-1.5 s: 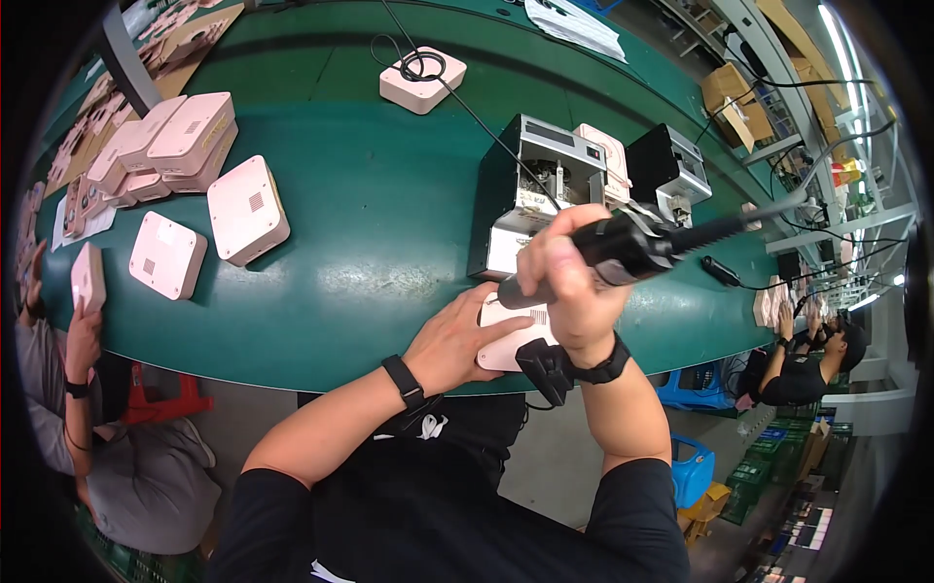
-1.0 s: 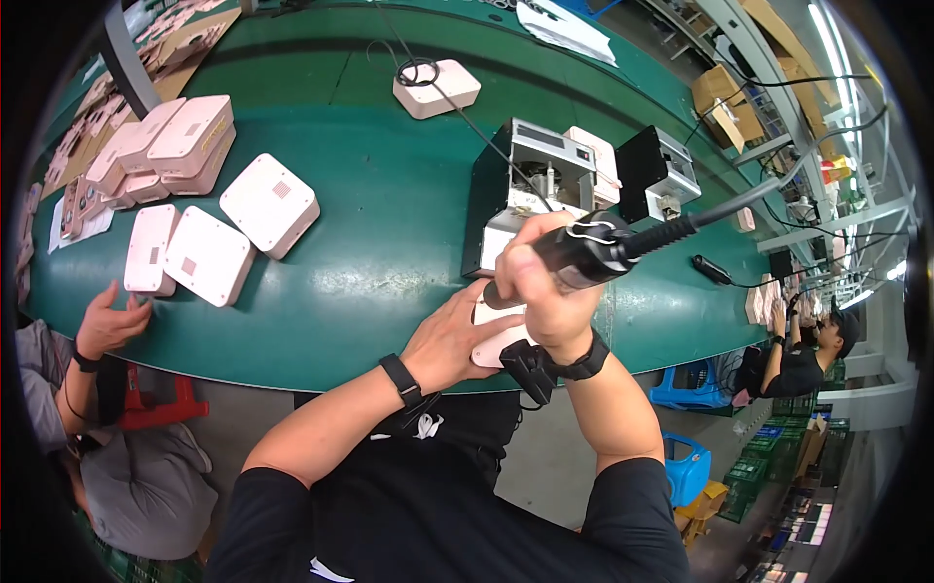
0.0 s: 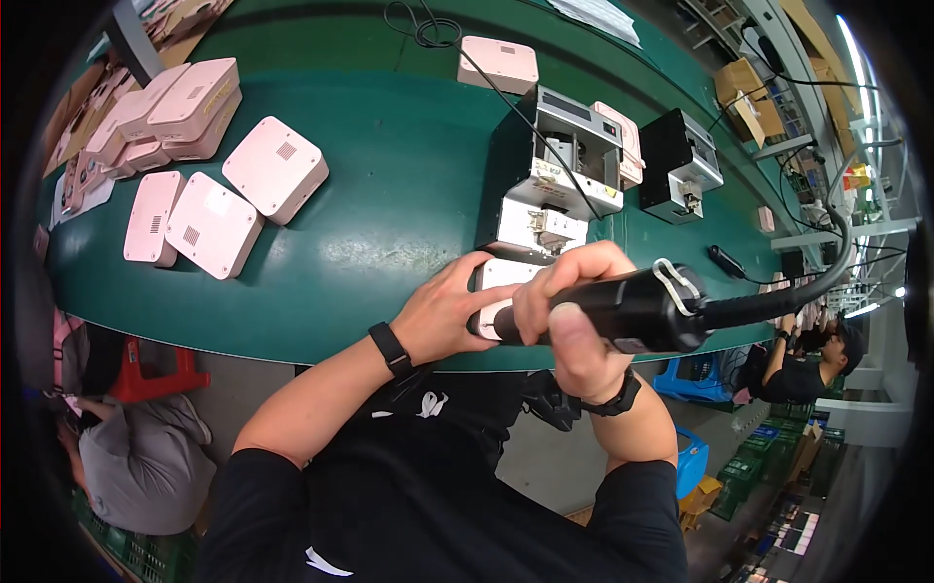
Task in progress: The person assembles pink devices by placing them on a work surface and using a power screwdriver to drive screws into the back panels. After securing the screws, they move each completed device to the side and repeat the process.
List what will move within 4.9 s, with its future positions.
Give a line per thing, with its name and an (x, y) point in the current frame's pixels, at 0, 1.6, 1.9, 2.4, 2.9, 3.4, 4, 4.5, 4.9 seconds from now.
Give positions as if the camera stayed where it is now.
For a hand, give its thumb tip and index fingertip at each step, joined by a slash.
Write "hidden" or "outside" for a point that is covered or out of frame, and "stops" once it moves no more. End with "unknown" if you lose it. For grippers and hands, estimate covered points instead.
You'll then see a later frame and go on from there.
black electric screwdriver: (620, 310) (637, 331) (637, 319) (690, 236) (690, 314) (668, 308) (682, 332) (653, 335) (672, 314)
pink rounded device: (514, 300) (513, 288) (512, 289) (507, 296) (507, 290) (510, 286) (439, 264) (555, 31) (555, 31)
pink rounded device: (274, 171) (274, 171) (274, 171) (274, 171) (274, 171) (274, 171) (274, 171) (273, 157) (394, 238)
left hand: (491, 334)/(522, 284) (471, 329)/(506, 276) (471, 327)/(505, 276) (456, 334)/(488, 278) (451, 330)/(484, 275) (450, 333)/(483, 276) (388, 271)/(394, 234) (343, 186)/(313, 124) (384, 301)/(415, 252)
right hand: (541, 314)/(555, 280) (587, 322)/(589, 289) (576, 323)/(581, 291) (702, 200)/(682, 192) (683, 299)/(666, 277) (646, 300)/(637, 280) (692, 317)/(683, 305) (637, 314)/(646, 303) (659, 295)/(667, 282)

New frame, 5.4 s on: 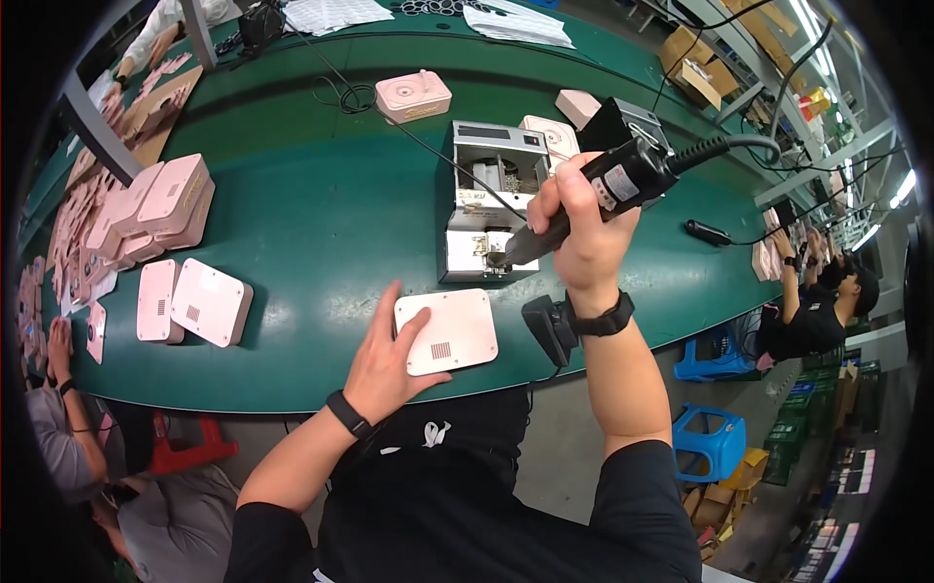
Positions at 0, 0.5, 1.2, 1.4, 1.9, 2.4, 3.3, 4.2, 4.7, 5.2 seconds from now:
black electric screwdriver: (598, 194) (584, 243) (607, 221) (599, 216) (570, 228) (613, 218) (534, 254) (542, 333) (528, 339) (597, 228)
pink rounded device: (447, 331) (448, 327) (464, 325) (467, 322) (465, 320) (476, 326) (473, 326) (461, 315) (459, 313) (450, 314)
left hand: (436, 374)/(432, 311) (445, 372)/(445, 309) (447, 368)/(458, 313) (452, 364)/(463, 309) (451, 365)/(463, 311) (461, 367)/(477, 313) (464, 365)/(484, 313) (453, 355)/(467, 302) (452, 354)/(465, 301) (438, 356)/(452, 304)
right hand: (567, 175)/(570, 173) (548, 228)/(552, 222) (586, 189)/(585, 191) (568, 191)/(567, 192) (537, 214)/(541, 211) (589, 190)/(587, 185) (482, 251)/(493, 234) (488, 346)/(498, 307) (457, 355)/(477, 318) (581, 208)/(579, 202)

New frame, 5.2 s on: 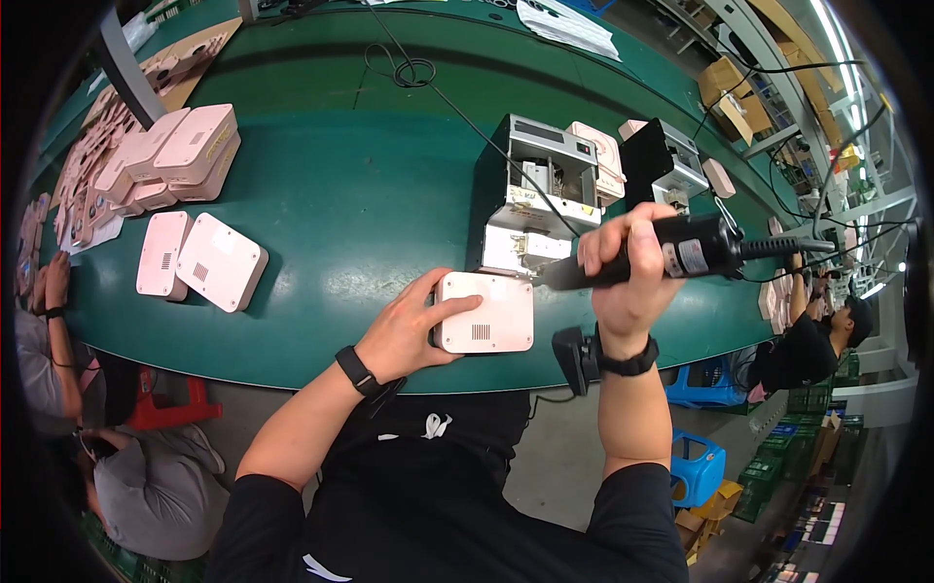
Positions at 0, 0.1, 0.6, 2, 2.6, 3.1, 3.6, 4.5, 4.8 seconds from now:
black electric screwdriver: (649, 252) (644, 306) (614, 352) (641, 344) (652, 359) (656, 353) (679, 273) (628, 254) (644, 262)
pink rounded device: (485, 312) (482, 311) hidden (489, 309) (365, 259) (427, 71) stops
pink rounded device: (222, 262) (222, 262) (222, 262) (222, 262) (222, 262) (224, 262) (408, 315) (486, 327) (490, 325)
right hand: (640, 230)/(635, 223) (633, 288)/(625, 272) (578, 350)/(582, 322) (621, 332)/(623, 317) (668, 344)/(655, 333) (650, 339)/(652, 328) (673, 245)/(664, 231) (595, 238)/(598, 232) (608, 234)/(611, 228)

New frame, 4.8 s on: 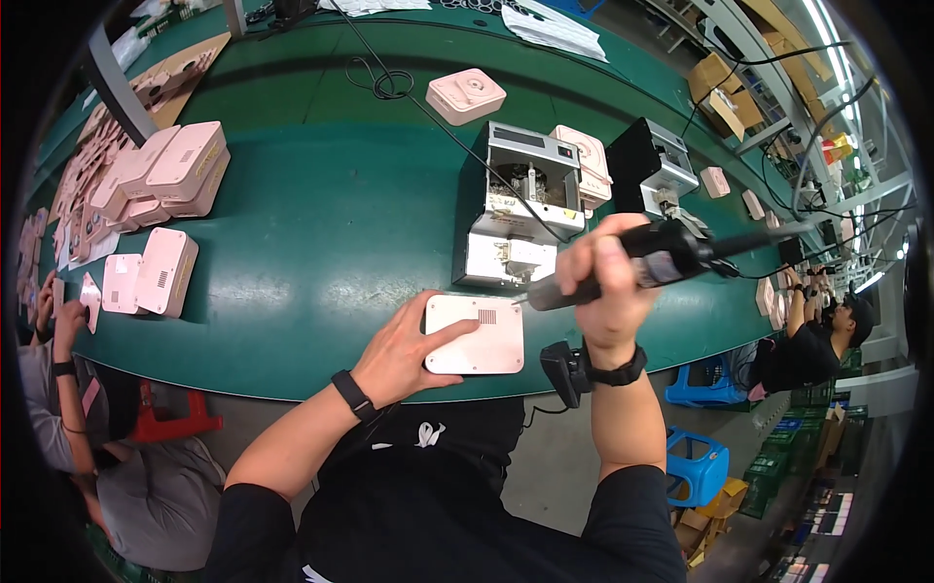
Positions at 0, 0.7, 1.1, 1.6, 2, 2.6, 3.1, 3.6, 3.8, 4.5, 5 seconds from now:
black electric screwdriver: (628, 265) (605, 242) (596, 247) (617, 261) (619, 243) (568, 245) (633, 229) (623, 346) (603, 356) (634, 244) (571, 353)
pink rounded device: (474, 334) (493, 328) (493, 329) (495, 331) (510, 331) (505, 330) (497, 327) stops
left hand: (453, 376)/(477, 323) (473, 372)/(499, 317) (475, 370)/(500, 315) (476, 371)/(500, 316) (490, 370)/(518, 317) (491, 368)/(518, 320) (476, 367)/(503, 315) (474, 362)/(502, 311) stops
right hand: (589, 238)/(593, 232) (575, 224)/(574, 220) (563, 228)/(567, 224) (586, 230)/(587, 226) (592, 216)/(590, 207) (515, 236)/(526, 229) (616, 196)/(612, 195) (590, 340)/(591, 311) (558, 353)/(568, 325) (625, 211)/(619, 204) (506, 358)/(525, 314)

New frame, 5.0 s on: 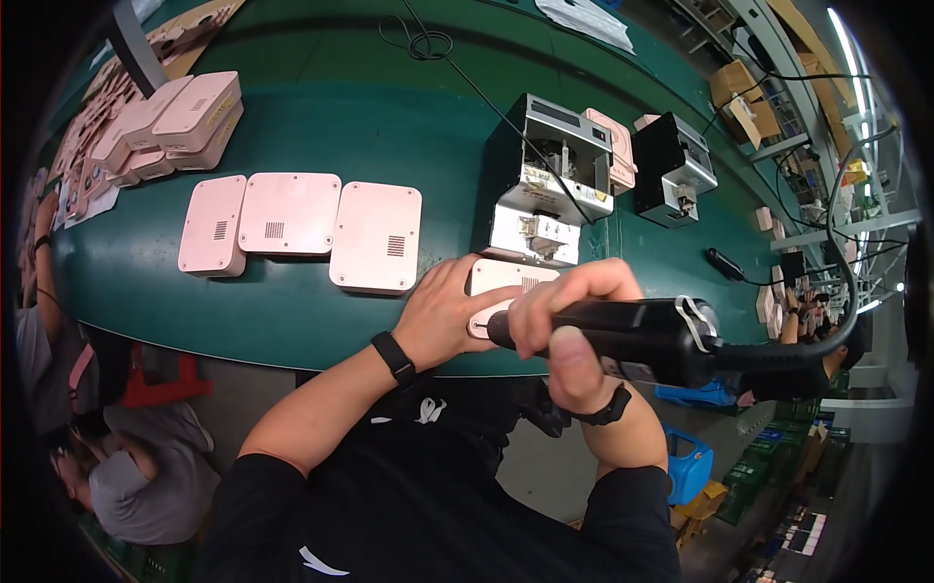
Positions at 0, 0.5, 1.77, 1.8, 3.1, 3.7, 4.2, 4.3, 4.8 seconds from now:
black electric screwdriver: (613, 335) (604, 335) (689, 248) (680, 242) (664, 320) (702, 355) (695, 370) (687, 373) (705, 264)
pink rounded device: (514, 300) (512, 298) (504, 308) (507, 310) (515, 302) (447, 205) (424, 45) stops
pink rounded device: (376, 236) (376, 236) (376, 236) (376, 236) (376, 236) (376, 236) (376, 236) (376, 236) (471, 343)
left hand: (490, 337)/(518, 287) (493, 334)/(520, 285) (473, 349)/(500, 296) (472, 348)/(501, 296) (474, 344)/(506, 290) (378, 220)/(406, 217) (365, 101)/(345, 92) (394, 193)/(376, 142) (426, 388)/(482, 348)
right hand: (550, 336)/(565, 292) (534, 343)/(556, 293) (677, 218)/(671, 207) (677, 211)/(671, 202) (631, 304)/(636, 290) (725, 342)/(706, 331) (709, 358)/(695, 348) (702, 359)/(687, 349) (695, 224)/(691, 216)

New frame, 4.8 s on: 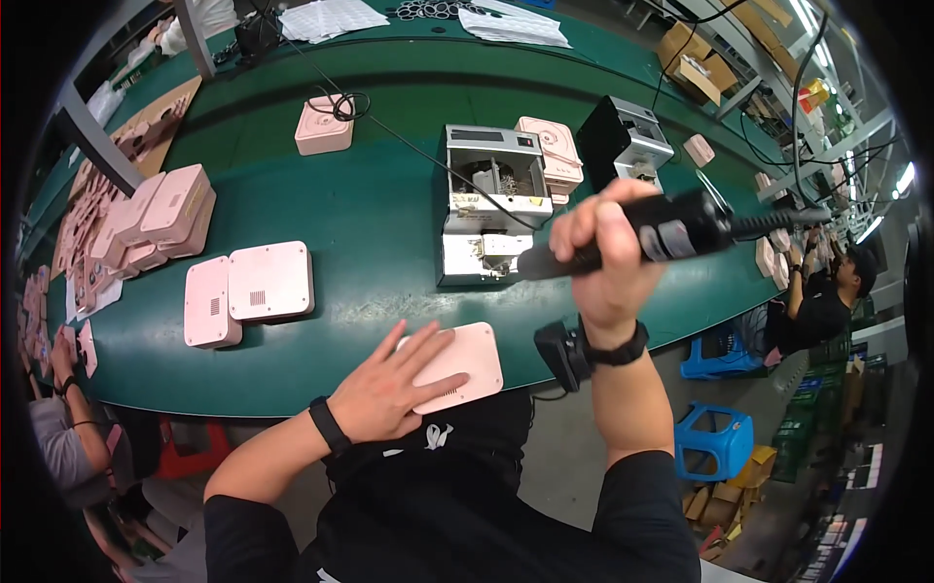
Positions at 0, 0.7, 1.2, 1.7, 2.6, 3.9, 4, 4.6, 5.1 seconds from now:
black electric screwdriver: (635, 238) (591, 257) (584, 251) (594, 222) (609, 231) (611, 236) (604, 221) (606, 329) (594, 337)
pink rounded device: (451, 367) (460, 342) (459, 342) (471, 332) (488, 328) (480, 323) stops
left hand: (420, 416)/(459, 369) (431, 386)/(444, 320) (431, 386)/(449, 330) (442, 371)/(461, 317) (461, 367)/(483, 314) (455, 362)/(474, 310) (454, 362)/(476, 310) unknown
right hand: (609, 201)/(608, 194) (569, 239)/(572, 230) (555, 238)/(557, 233) (569, 201)/(567, 193) (573, 207)/(575, 199) (580, 212)/(585, 194) (582, 189)/(591, 173) (587, 321)/(591, 294) (563, 331)/(572, 311)

